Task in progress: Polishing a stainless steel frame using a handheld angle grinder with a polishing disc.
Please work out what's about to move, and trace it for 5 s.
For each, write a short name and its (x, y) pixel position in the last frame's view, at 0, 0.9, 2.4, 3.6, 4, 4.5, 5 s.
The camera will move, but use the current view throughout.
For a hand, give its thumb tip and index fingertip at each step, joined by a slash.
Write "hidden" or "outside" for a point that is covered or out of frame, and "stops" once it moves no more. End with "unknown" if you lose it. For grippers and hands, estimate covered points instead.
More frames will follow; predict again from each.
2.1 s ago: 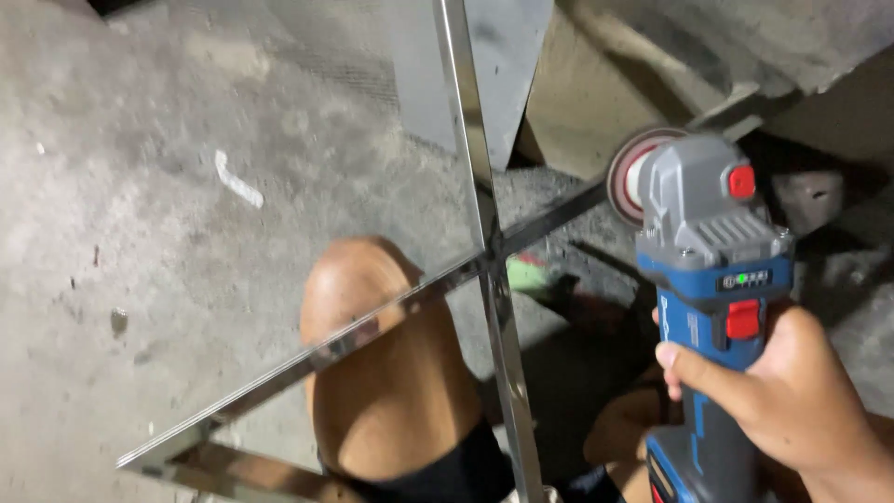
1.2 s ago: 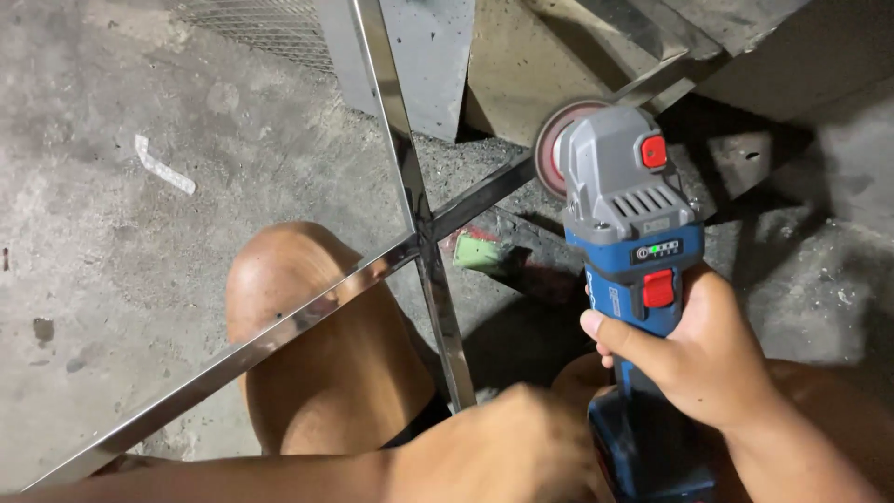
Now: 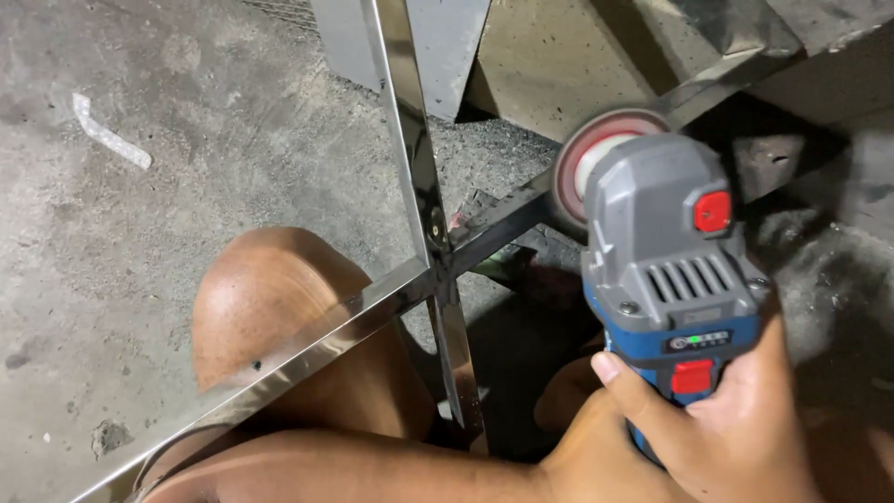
blue and gray cordless angle grinder: (673, 355) (648, 345) (627, 358) (650, 340) (665, 331) (645, 344) (661, 332)
left hand: (694, 459)/(708, 354) (712, 465)/(707, 359) (708, 470)/(699, 367) (707, 474)/(701, 378) (713, 469)/(700, 390) (711, 468)/(703, 367) (702, 460)/(696, 382)
right hand: (615, 375)/(682, 276) (599, 372)/(658, 268) (586, 391)/(648, 253) (606, 374)/(680, 249) (617, 363)/(678, 264) (606, 378)/(669, 253) (617, 361)/(706, 234)

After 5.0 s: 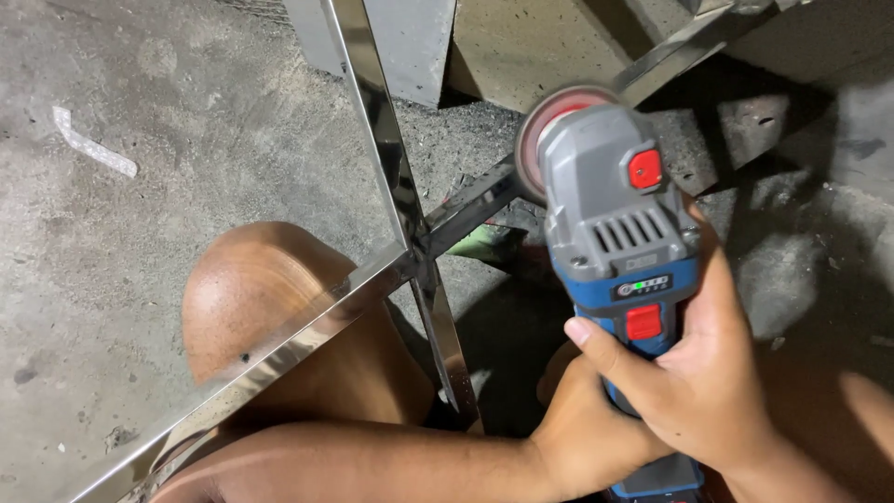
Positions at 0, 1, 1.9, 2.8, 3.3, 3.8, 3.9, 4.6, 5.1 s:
blue and gray cordless angle grinder: (629, 305) (655, 291) (637, 288) (631, 296) (675, 285) (648, 284) (646, 284) stops
left hand: (676, 427)/(671, 352) (684, 426)/(682, 356) (685, 413)/(684, 334) (683, 413)/(680, 329) (697, 441)/(686, 391) (691, 423)/(682, 384) (691, 425)/(681, 386) (692, 417)/(680, 373) (692, 418)/(680, 373)
right hand: (585, 336)/(659, 204) (603, 308)/(728, 170) (592, 308)/(698, 166) (583, 320)/(684, 170) (709, 264)/(652, 231) (671, 250)/(638, 216) (668, 248)/(634, 221) (664, 241)/(628, 213) (666, 247)/(623, 224)

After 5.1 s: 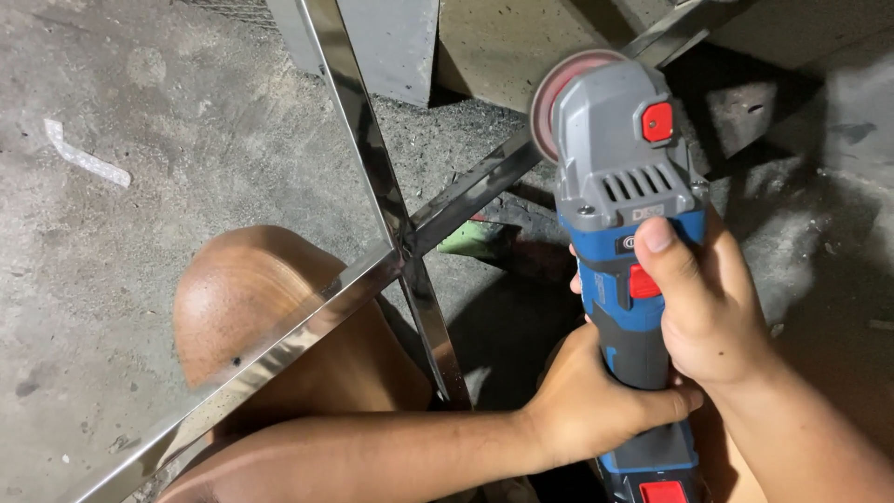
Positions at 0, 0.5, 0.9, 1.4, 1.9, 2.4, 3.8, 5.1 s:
blue and gray cordless angle grinder: (629, 268) (614, 288) (625, 280) (622, 286) (598, 309) (643, 276) (652, 273) (640, 265)
left hand: (684, 405)/(672, 360) (680, 407)/(672, 358) (683, 408)/(670, 353) (683, 409)/(670, 349) (668, 409)/(656, 349) (675, 414)/(655, 333) (688, 425)/(658, 321) (681, 414)/(652, 318)
right hand: (648, 234)/(607, 213) (633, 258)/(602, 218) (643, 250)/(615, 217) (644, 253)/(599, 228) (612, 284)/(584, 225) (679, 239)/(642, 215) (609, 293)/(706, 146) (595, 290)/(677, 140)

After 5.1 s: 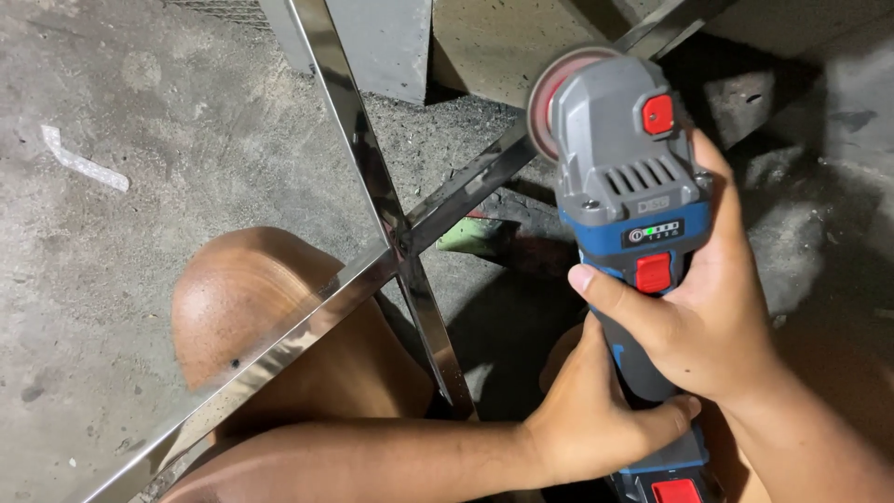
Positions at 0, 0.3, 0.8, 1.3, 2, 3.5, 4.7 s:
blue and gray cordless angle grinder: (637, 260) (624, 272) (657, 258) (633, 260) (612, 278) (598, 301) (620, 288)
left hand: (680, 409)/(651, 313) (675, 409)/(653, 321) (685, 410)/(662, 313) (680, 398)/(655, 309) (669, 405)/(651, 317) (660, 424)/(637, 330) (673, 417)/(649, 317)
right hand: (591, 285)/(671, 132) (580, 294)/(659, 138) (610, 278)/(710, 124) (589, 282)/(681, 131) (569, 301)/(654, 140) (555, 330)/(618, 165) (576, 316)/(651, 154)

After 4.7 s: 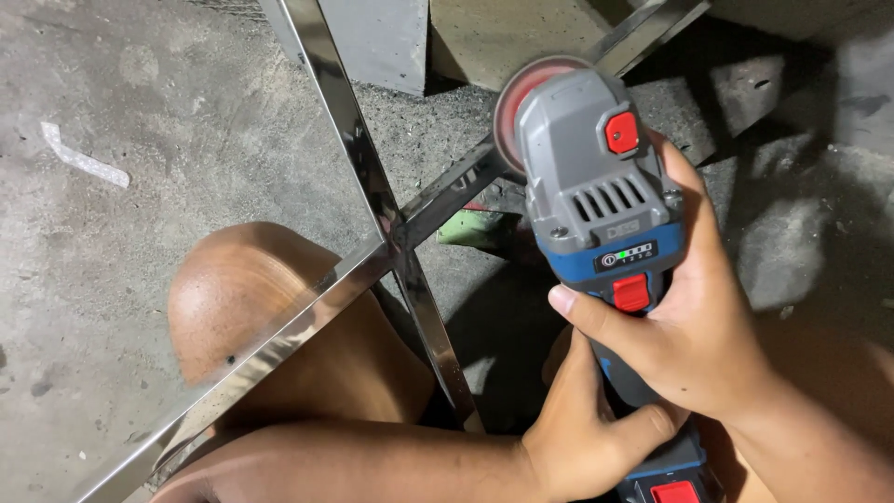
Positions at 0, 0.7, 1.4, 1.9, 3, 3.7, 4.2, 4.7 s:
blue and gray cordless angle grinder: (615, 279) (616, 276) (625, 264) (649, 252) (662, 260) (621, 260) (622, 263) (609, 282)
left hand: (670, 409)/(646, 308) (669, 403)/(644, 308) (673, 391)/(648, 306) (679, 393)/(658, 308) (677, 398)/(636, 309) (672, 393)/(628, 298) (670, 400)/(631, 310) (664, 417)/(618, 304)
right hand: (570, 308)/(643, 141) (570, 303)/(641, 139) (582, 289)/(655, 129) (601, 273)/(692, 113) (615, 275)/(715, 122) (579, 283)/(653, 129) (578, 290)/(652, 131) (566, 312)/(629, 148)

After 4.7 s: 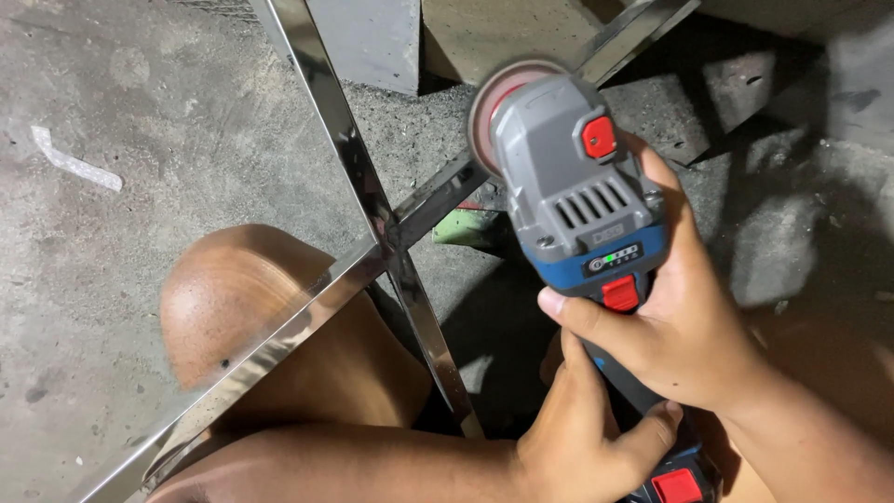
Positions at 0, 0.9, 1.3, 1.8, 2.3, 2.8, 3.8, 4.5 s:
blue and gray cordless angle grinder: (603, 279) (616, 266) (597, 284) (612, 276) (598, 287) (594, 285) (631, 249) (622, 260)
left hand: (660, 415)/(614, 302) (668, 406)/(629, 314) (659, 422)/(613, 307) (661, 412)/(616, 308) (661, 414)/(603, 302) (660, 411)/(602, 302) (671, 397)/(626, 290) (668, 401)/(628, 291)
right hand: (560, 310)/(622, 144) (572, 291)/(645, 131) (553, 317)/(609, 148) (615, 260)/(639, 125) (606, 260)/(617, 139) (598, 258)/(610, 135) (648, 215)/(663, 103) (633, 230)/(644, 111)

